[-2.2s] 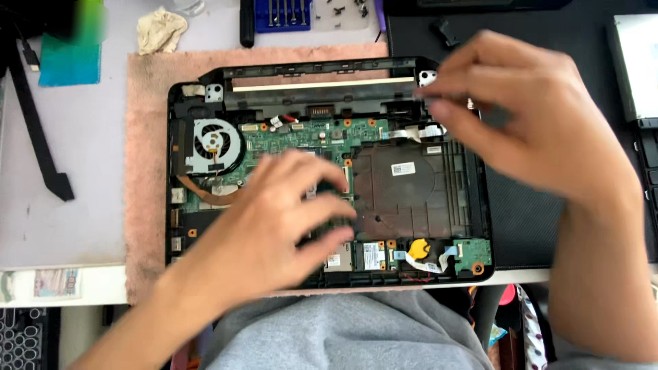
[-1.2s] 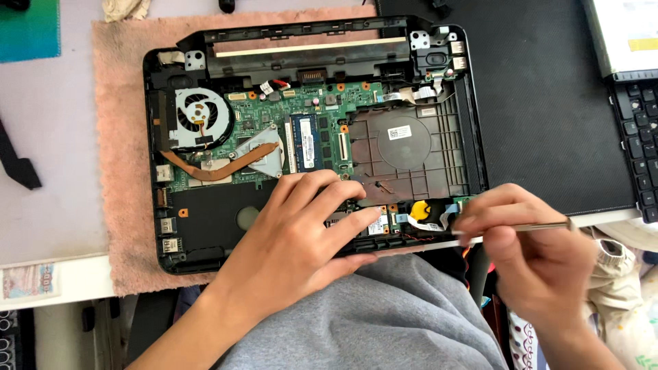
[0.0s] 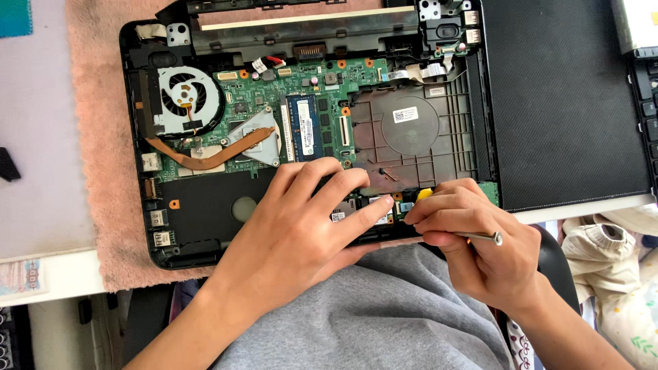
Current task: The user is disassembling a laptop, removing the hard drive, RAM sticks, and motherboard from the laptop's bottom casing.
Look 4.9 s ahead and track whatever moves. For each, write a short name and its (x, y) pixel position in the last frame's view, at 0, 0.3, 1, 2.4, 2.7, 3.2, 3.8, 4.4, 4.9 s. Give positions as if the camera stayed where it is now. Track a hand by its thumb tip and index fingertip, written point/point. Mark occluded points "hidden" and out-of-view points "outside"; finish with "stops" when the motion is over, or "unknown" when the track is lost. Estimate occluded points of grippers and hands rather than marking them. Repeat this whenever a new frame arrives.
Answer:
small silver screwdriver: (468, 234) (489, 225) (571, 210) (458, 210) (461, 205) (471, 207) (463, 224) (465, 202) (431, 236)
white ribbon cable with blue ends: (407, 207) (407, 207) (407, 207) (407, 207) (407, 207) (407, 207) (413, 208) (421, 213) (416, 211)
left hand: (374, 245)/(382, 200) (367, 245)/(398, 197) (367, 240)/(396, 200) (365, 248)/(387, 196) (366, 247)/(386, 195) (365, 246)/(385, 194) (366, 249)/(385, 193) (366, 249)/(385, 193) (373, 234)/(403, 206)
right hand: (438, 230)/(426, 227) (457, 227)/(448, 223) (570, 212)/(516, 235) (470, 204)/(459, 210) (477, 197)/(458, 208) (490, 202)/(464, 206) (420, 219)/(429, 208) (433, 201)/(449, 207) (411, 227)/(427, 241)

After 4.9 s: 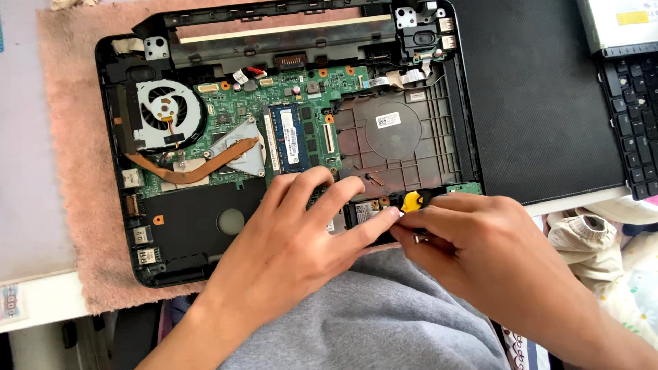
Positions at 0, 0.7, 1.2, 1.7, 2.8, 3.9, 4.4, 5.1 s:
small silver screwdriver: (419, 238) (405, 230) (408, 228) (408, 229) (407, 220) (411, 192) (350, 201) (352, 200)
left hand: (363, 239)/(390, 209) (365, 235)/(380, 206) (368, 239)/(380, 207) (365, 236)/(383, 207) (348, 237)/(372, 211) (349, 256)/(331, 183) (313, 224)/(310, 203) (310, 218)/(309, 209)
right hand: (399, 230)/(415, 244) (398, 236)/(408, 231) (404, 238)/(409, 230) (404, 237)/(411, 231) (405, 235)/(429, 243) (395, 209)/(390, 200) (337, 209)/(337, 202) (351, 204)/(353, 203)

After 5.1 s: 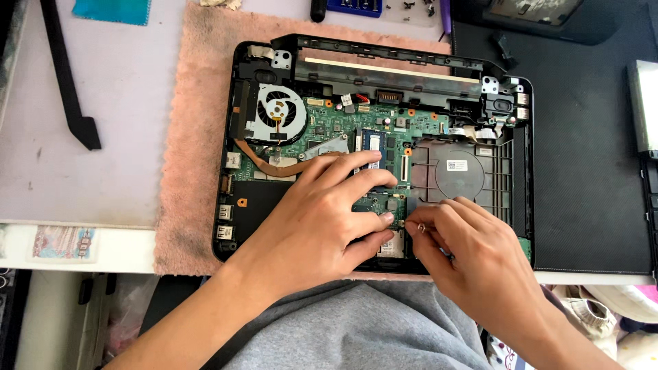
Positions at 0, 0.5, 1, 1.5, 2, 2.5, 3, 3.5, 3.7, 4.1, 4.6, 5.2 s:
small silver screwdriver: (421, 227) (434, 218) (450, 209) hidden hidden hidden outside (471, 23) (471, 28) (467, 29) (465, 35) hidden
small wireless card with white label: (426, 242) (426, 242) (426, 242) (426, 243) (436, 243) (465, 27) (397, 12) (438, 41) (439, 48) (439, 48) (434, 47) (445, 0)
right hand: (420, 230)/(420, 231) (422, 221)/(423, 223) (439, 224)/(433, 204) (436, 265)/(433, 227) (444, 267)/(447, 231) (469, 46)/(484, 14) (406, 21)/(409, 4) (444, 47)/(446, 29) (448, 50)/(447, 40) (444, 52)/(443, 40) (445, 50)/(436, 37) (445, 20)/outside

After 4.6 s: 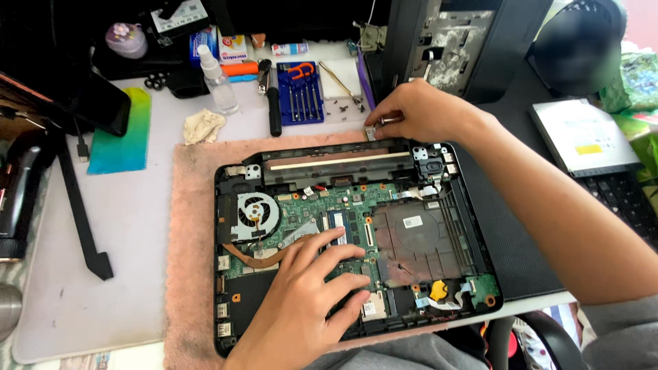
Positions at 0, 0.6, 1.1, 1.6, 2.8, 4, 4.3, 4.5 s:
small silver screwdriver: (389, 121) hidden hidden hidden hidden (481, 228) (511, 213) (505, 239)
small wireless card with white label: (370, 133) (366, 102) hidden hidden (355, 85) (355, 85) (355, 85) hidden
gold metal tweezers: (338, 81) (338, 81) (338, 81) (338, 83) (159, 184) (167, 175) stops
left hand: (366, 294)/(365, 289) (365, 293)/(364, 289) (364, 294)/(361, 290) (362, 293)/(359, 290) (358, 296)/(350, 294) (348, 272)/(348, 209) (347, 272)/(348, 211) (343, 273)/(343, 221)
right hand: (377, 135)/(368, 126) (370, 116)/(363, 97) (370, 75)/(362, 70) (334, 77)/(346, 68) (157, 165)/(171, 169) (485, 239)/(483, 236) (508, 225)/(506, 217) (489, 254)/(500, 239)

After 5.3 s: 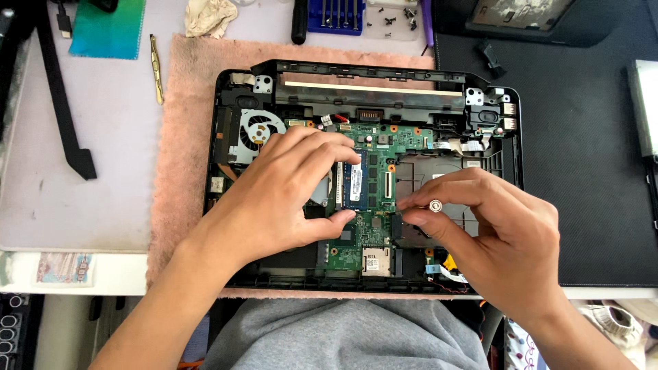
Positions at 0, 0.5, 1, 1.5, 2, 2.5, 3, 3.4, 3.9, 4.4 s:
small silver screwdriver: (430, 207) (421, 215) (427, 218) (407, 210) (413, 215) (409, 212) (407, 226) (405, 225) (406, 224) hidden
left hand: (353, 219)/(354, 162) (352, 218)/(352, 169) (353, 218)/(351, 173) (353, 213)/(353, 172) (354, 216)/(354, 173) (355, 215)/(355, 172) (354, 215)/(354, 172) (361, 222)/(372, 189) (390, 227)/(386, 215) (394, 217)/(394, 203)
right hand: (405, 215)/(420, 201) (394, 221)/(419, 210) (395, 220)/(429, 222) (417, 206)/(399, 191) (428, 208)/(409, 196) (410, 216)/(408, 200) (405, 219)/(410, 214) (403, 233)/(413, 215) (409, 220)/(410, 212) (457, 225)/(409, 200)

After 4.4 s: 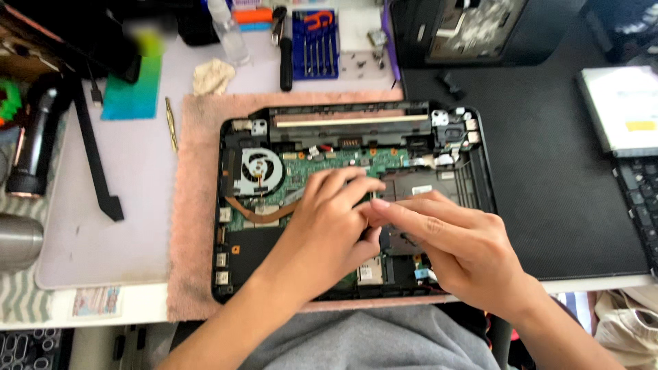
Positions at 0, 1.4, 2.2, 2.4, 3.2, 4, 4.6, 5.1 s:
small silver screwdriver: hidden (483, 157) (403, 198) (419, 209) (404, 220) (392, 230) (394, 226) (397, 162)
left hand: (376, 227)/(375, 215) (278, 142)/(288, 135) (252, 235)/(228, 170) (282, 233)/(281, 195) (337, 227)/(337, 174) (325, 223)/(336, 169) (323, 226)/(334, 167) (326, 227)/(333, 162)
right hand: (417, 223)/(374, 207) (480, 164)/(470, 150) (390, 210)/(382, 199) (426, 169)/(399, 191) (373, 224)/(364, 219) (362, 227)/(354, 228) (363, 227)/(355, 225) (374, 171)/(366, 160)

